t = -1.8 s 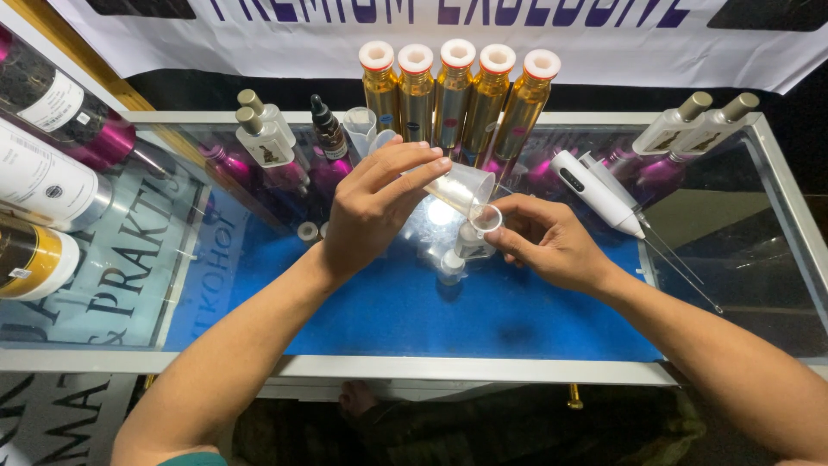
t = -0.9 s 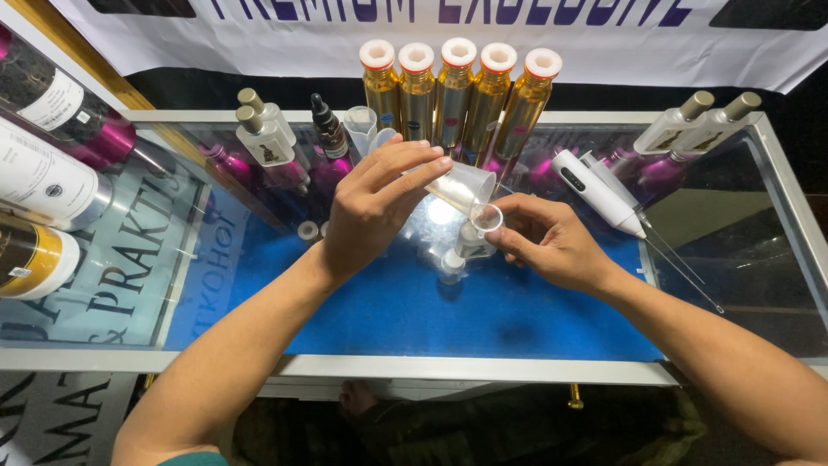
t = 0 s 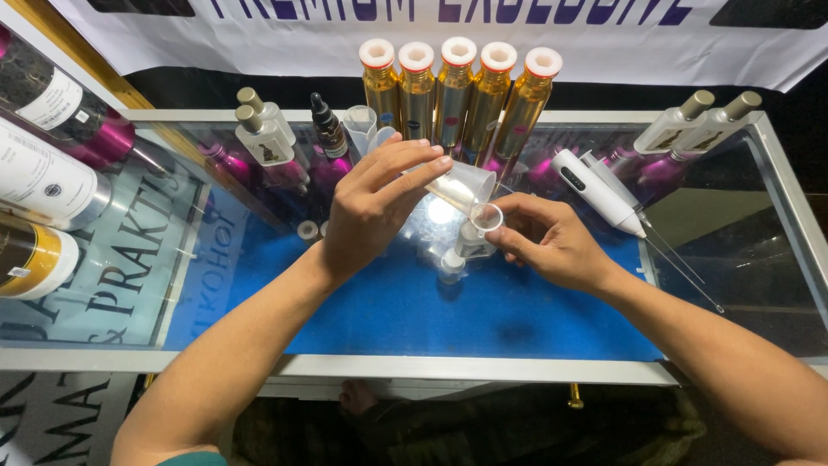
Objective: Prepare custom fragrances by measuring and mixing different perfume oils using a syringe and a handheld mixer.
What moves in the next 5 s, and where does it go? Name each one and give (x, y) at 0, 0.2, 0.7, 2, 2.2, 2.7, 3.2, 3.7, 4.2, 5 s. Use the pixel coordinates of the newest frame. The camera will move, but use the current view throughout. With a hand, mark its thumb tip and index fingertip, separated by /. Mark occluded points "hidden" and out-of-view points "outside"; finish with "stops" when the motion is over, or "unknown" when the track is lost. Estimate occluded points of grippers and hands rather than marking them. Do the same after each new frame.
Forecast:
clear conical measuring cup: (446, 176) (446, 176) (446, 176) (446, 176) (446, 175) (446, 176) (446, 176) (446, 177) (436, 163) (434, 170)
left hand: (432, 178)/(455, 162) (432, 178)/(455, 162) (432, 178)/(455, 161) (432, 177)/(458, 164) (432, 177)/(458, 164) (432, 176)/(458, 163) (434, 178)/(458, 163) (436, 183)/(450, 156) (443, 190)/(433, 137) (445, 191)/(434, 144)
right hand: (491, 233)/(477, 215) (491, 233)/(476, 216) (492, 234)/(476, 215) (492, 234)/(476, 217) (493, 234)/(476, 217) (492, 234)/(476, 217) (493, 235)/(476, 217) (491, 235)/(476, 216) (517, 218)/(485, 197) (509, 230)/(491, 219)

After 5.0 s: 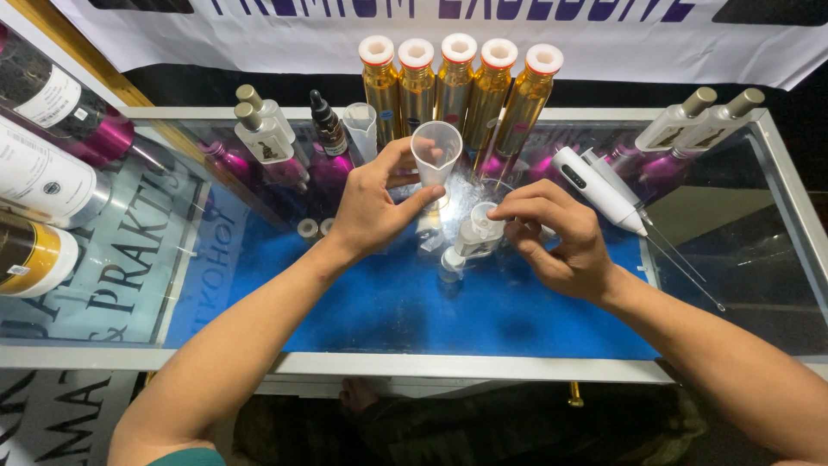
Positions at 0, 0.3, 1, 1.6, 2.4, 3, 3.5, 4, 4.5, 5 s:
small clear funnel: (485, 215) (489, 216) (511, 172) (477, 188) (479, 205) (479, 205) (479, 205) (479, 205) hidden hidden
silver spray pump with dip tube: hidden hidden hidden hidden hidden (532, 179) (547, 177) (514, 204) (481, 223) (483, 223)
left hand: (445, 188)/(434, 139) (445, 187)/(432, 140) (442, 193)/(433, 148) (423, 209)/(412, 208) (464, 251)/(471, 223) stops
right hand: (510, 226)/(491, 216) (508, 228)/(493, 219) (534, 190)/(518, 165) (512, 209)/(483, 182) (533, 210)/(535, 186) (528, 190)/(537, 167) (551, 179)/(537, 161) (518, 210)/(516, 178) (480, 235)/(477, 207) (484, 235)/(478, 206)

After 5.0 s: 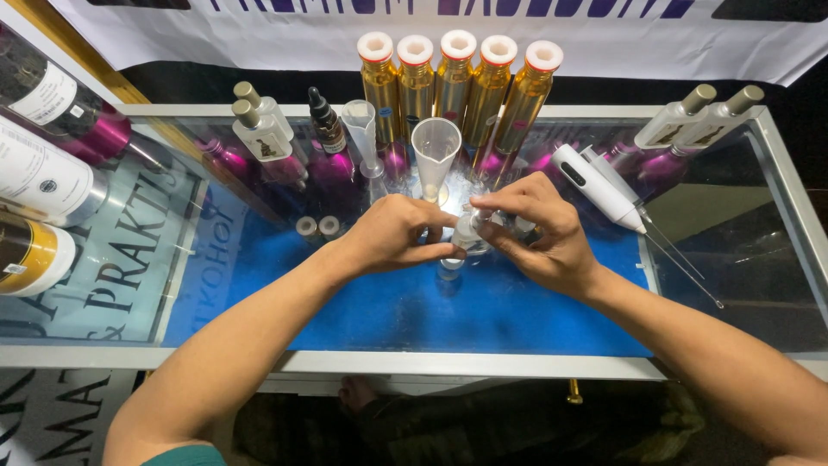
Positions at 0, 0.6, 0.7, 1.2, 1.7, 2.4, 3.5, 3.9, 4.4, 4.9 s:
gold bottle cap: (513, 200) (513, 200) (513, 200) (513, 200) (513, 200) (513, 200) (513, 200) (513, 200) (513, 200) (528, 184)
left hand: (458, 247)/(469, 223) (457, 246)/(467, 222) (457, 246)/(467, 222) (459, 245)/(466, 222) (458, 246)/(467, 224) (461, 245)/(468, 225) (467, 251)/(466, 236) (476, 251)/(461, 241) (465, 244)/(473, 220) (467, 248)/(475, 224)
right hand: (483, 230)/(477, 201) (479, 230)/(477, 185) (476, 234)/(478, 184) (478, 233)/(477, 207) (486, 227)/(475, 185) (486, 232)/(482, 220) (480, 232)/(474, 212) (482, 229)/(478, 203) (515, 214)/(516, 181) (527, 195)/(521, 162)

